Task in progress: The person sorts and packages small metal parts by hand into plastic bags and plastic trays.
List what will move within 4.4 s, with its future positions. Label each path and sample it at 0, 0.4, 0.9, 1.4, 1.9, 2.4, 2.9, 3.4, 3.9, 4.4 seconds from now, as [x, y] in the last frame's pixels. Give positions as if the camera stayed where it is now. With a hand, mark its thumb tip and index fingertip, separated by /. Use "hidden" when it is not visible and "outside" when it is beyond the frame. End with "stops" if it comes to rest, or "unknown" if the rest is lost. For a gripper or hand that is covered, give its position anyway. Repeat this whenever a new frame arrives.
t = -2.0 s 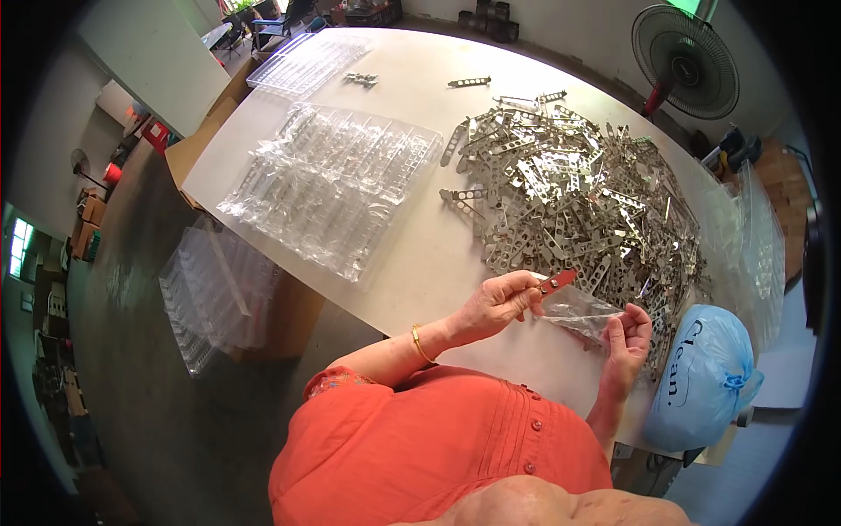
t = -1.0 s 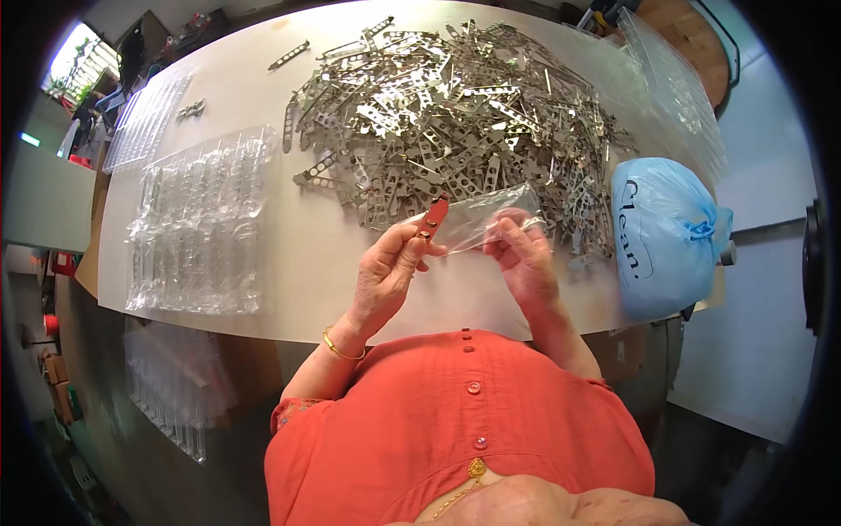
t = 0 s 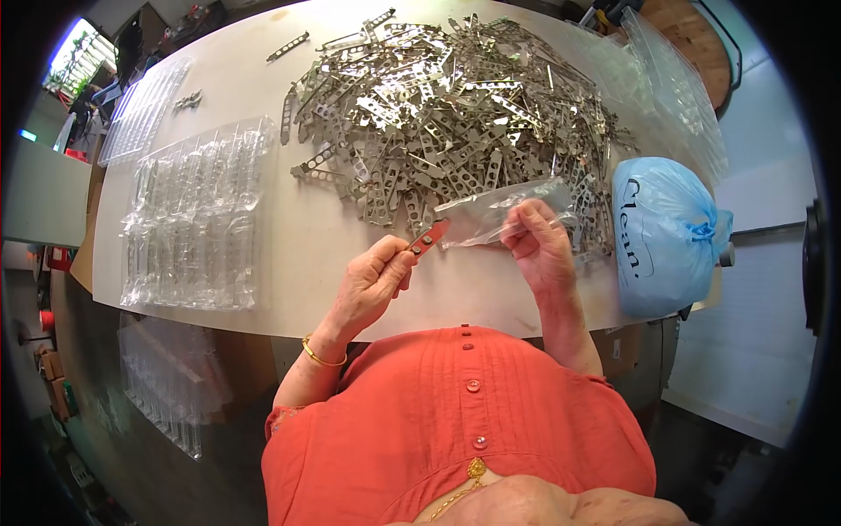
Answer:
perforated metal strip: [419, 245] [438, 254] [449, 257] [457, 266] [449, 258] [457, 253] stops
small clear plastic bag: [501, 214] [492, 221] [501, 237] [499, 248] [479, 234] [482, 239] [485, 239] [482, 242] [480, 245] [476, 240]
left hand: [412, 255]/[416, 265] [428, 265]/[427, 272] [440, 270]/[435, 255] [451, 277]/[451, 260] [427, 267]/[432, 269] [443, 263]/[438, 253] [449, 269]/[450, 272] [447, 268]/[450, 272] [448, 269]/[456, 271] [445, 268]/[446, 273]
right hand: [532, 207]/[526, 213] [498, 232]/[491, 230] [459, 266]/[455, 250] [444, 284]/[446, 279] [455, 268]/[450, 253] [449, 273]/[442, 243] [459, 269]/[452, 243] [471, 260]/[464, 221] [478, 256]/[469, 220] [475, 260]/[465, 227]

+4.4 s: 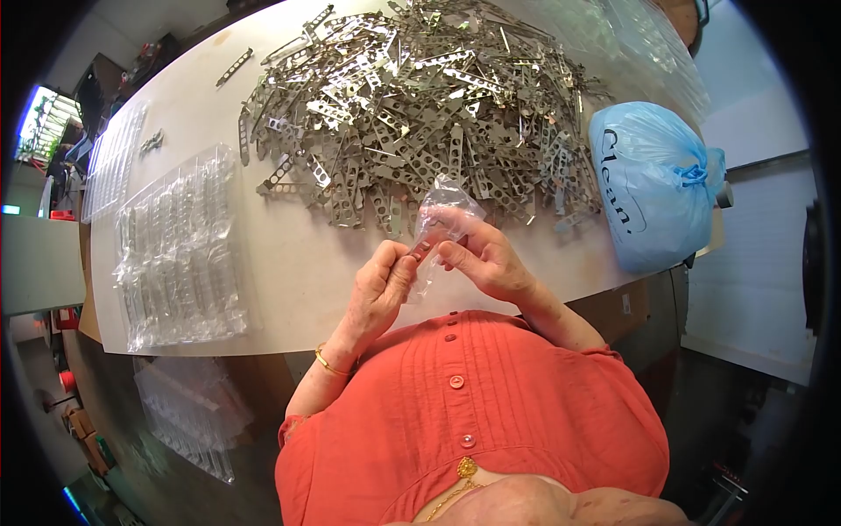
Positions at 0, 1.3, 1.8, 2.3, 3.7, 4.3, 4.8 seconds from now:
perforated metal strip: [426, 245] [437, 254] [440, 254] [445, 252] [435, 244] stops
small clear plastic bag: [443, 226] [448, 235] [453, 239] [454, 244] [438, 238] [439, 240] [432, 243]
left hand: [415, 261]/[419, 265] [416, 264]/[417, 274] [416, 264]/[419, 275] [429, 269]/[429, 241] [422, 262]/[423, 254] [418, 261]/[422, 259] [417, 261]/[420, 261]
right hand: [444, 247]/[429, 214] [448, 255]/[433, 242] [445, 267]/[435, 249] [436, 270]/[421, 255] [460, 237]/[441, 227] [471, 231]/[439, 215] [446, 246]/[429, 233]

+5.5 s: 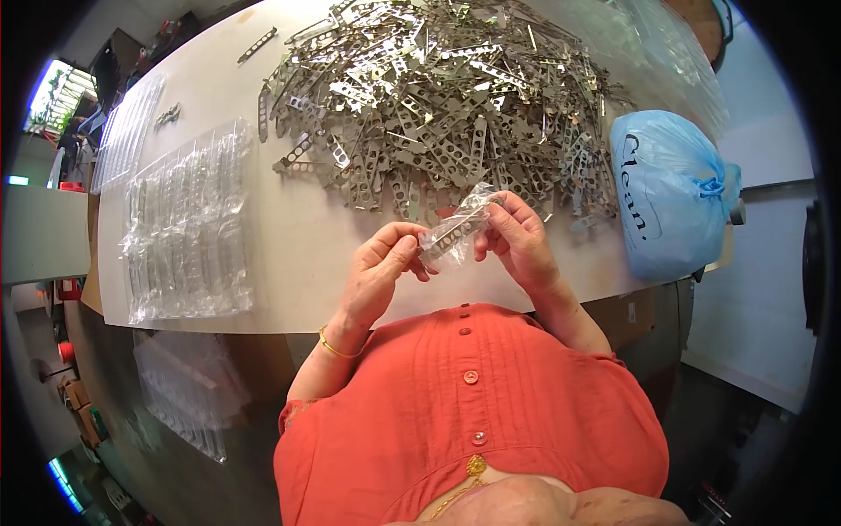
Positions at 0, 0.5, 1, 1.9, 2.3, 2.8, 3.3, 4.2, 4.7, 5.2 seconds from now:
perforated metal strip: [455, 233] [447, 250] [455, 230] [444, 223] [440, 233] [448, 246] [445, 250] [108, 206] [140, 188] [134, 196]
small clear plastic bag: [457, 229] [448, 249] [454, 227] [447, 216] [445, 227] [450, 242] [448, 248] [107, 203] [139, 186] [133, 195]
left hand: [412, 236]/[428, 236] [415, 245]/[422, 251] [398, 238]/[403, 241] [392, 243]/[394, 242] [423, 245]/[415, 223] [431, 263]/[436, 255] [429, 262]/[423, 256] [115, 215]/[114, 216] [140, 202]/[141, 202] [147, 202]/[148, 200]
right hand: [495, 205]/[485, 209] [487, 217]/[470, 219] [502, 208]/[491, 208] [505, 206]/[497, 206] [480, 224]/[475, 219] [455, 250]/[453, 239] [446, 255]/[445, 247] [444, 259]/[442, 255] [441, 248]/[440, 245] [443, 247]/[441, 244]

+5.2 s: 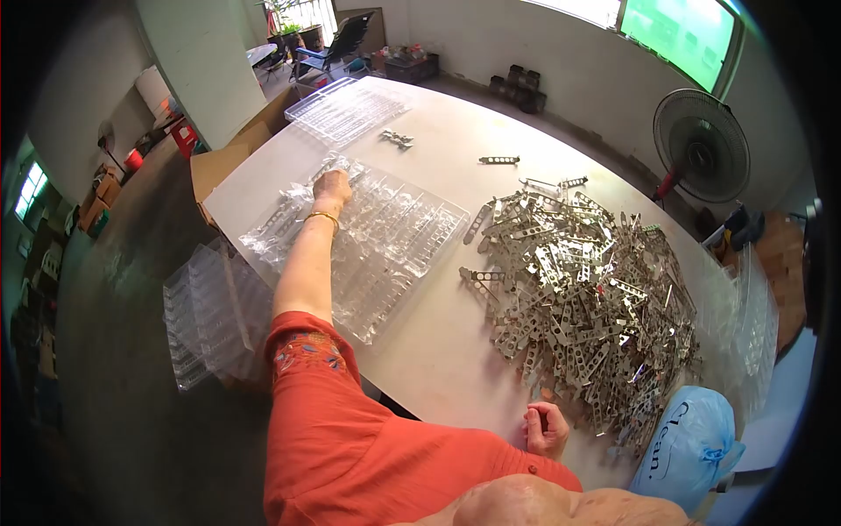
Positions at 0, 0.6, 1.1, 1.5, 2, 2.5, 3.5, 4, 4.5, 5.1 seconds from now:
left hand: [343, 184]/[343, 182] [571, 372]/[587, 356] [586, 391]/[602, 385] [589, 405]/[595, 399] [582, 411]/[590, 421] [580, 413]/[582, 426] [517, 370]/[519, 368] [518, 319]/[522, 311] [521, 320]/[522, 317] [520, 281]/[506, 276]
right hand: [533, 412]/[533, 409] [492, 424]/[482, 398] [474, 422]/[466, 401] [475, 406]/[469, 385] [481, 388]/[477, 367] [462, 414]/[460, 394] [501, 425]/[502, 419] stops

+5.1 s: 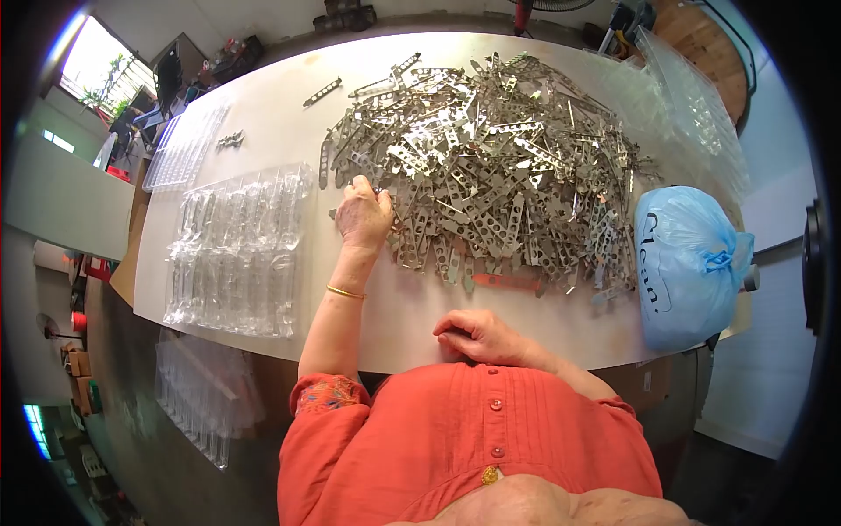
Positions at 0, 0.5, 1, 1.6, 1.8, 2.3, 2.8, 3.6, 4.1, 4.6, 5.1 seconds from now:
perforated metal strip: [377, 197] [400, 199] [474, 239] [462, 232] [458, 234] [453, 245] [450, 247] [450, 255] [464, 255] [475, 245] [476, 249]
left hand: [384, 191]/[369, 194] [394, 198]/[394, 200] [448, 242]/[450, 248] [421, 226]/[427, 217] [421, 226]/[426, 216] [418, 226]/[423, 215] [418, 226]/[424, 217] [425, 231]/[427, 224] [420, 224]/[423, 218] [365, 184]/[362, 184] [384, 167]/[368, 167]
right hand: [447, 340]/[444, 333] [463, 309]/[456, 301] [503, 240]/[497, 213] [500, 246]/[502, 223] [493, 257]/[497, 232] [478, 280]/[484, 258] [474, 284]/[481, 266] [472, 284]/[470, 259] [474, 271]/[470, 264] [482, 263]/[481, 258] [484, 264]/[482, 259]

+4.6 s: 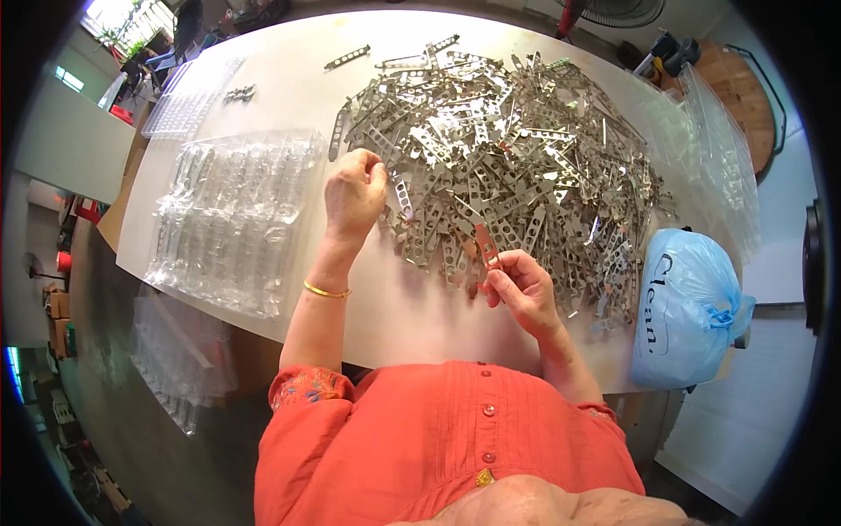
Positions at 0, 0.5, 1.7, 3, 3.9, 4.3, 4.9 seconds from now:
perforated metal strip: [490, 254] [491, 259] [529, 241] [516, 262] stops
perforated metal strip: hidden [389, 146] [513, 268] [501, 261] stops
left hand: [381, 166]/[378, 165] [403, 149]/[386, 146] [515, 285]/[508, 285] [494, 260]/[497, 267] stops
right hand: [495, 275]/[494, 269] [496, 276]/[495, 270] [529, 253]/[533, 252] [520, 262]/[525, 259] stops

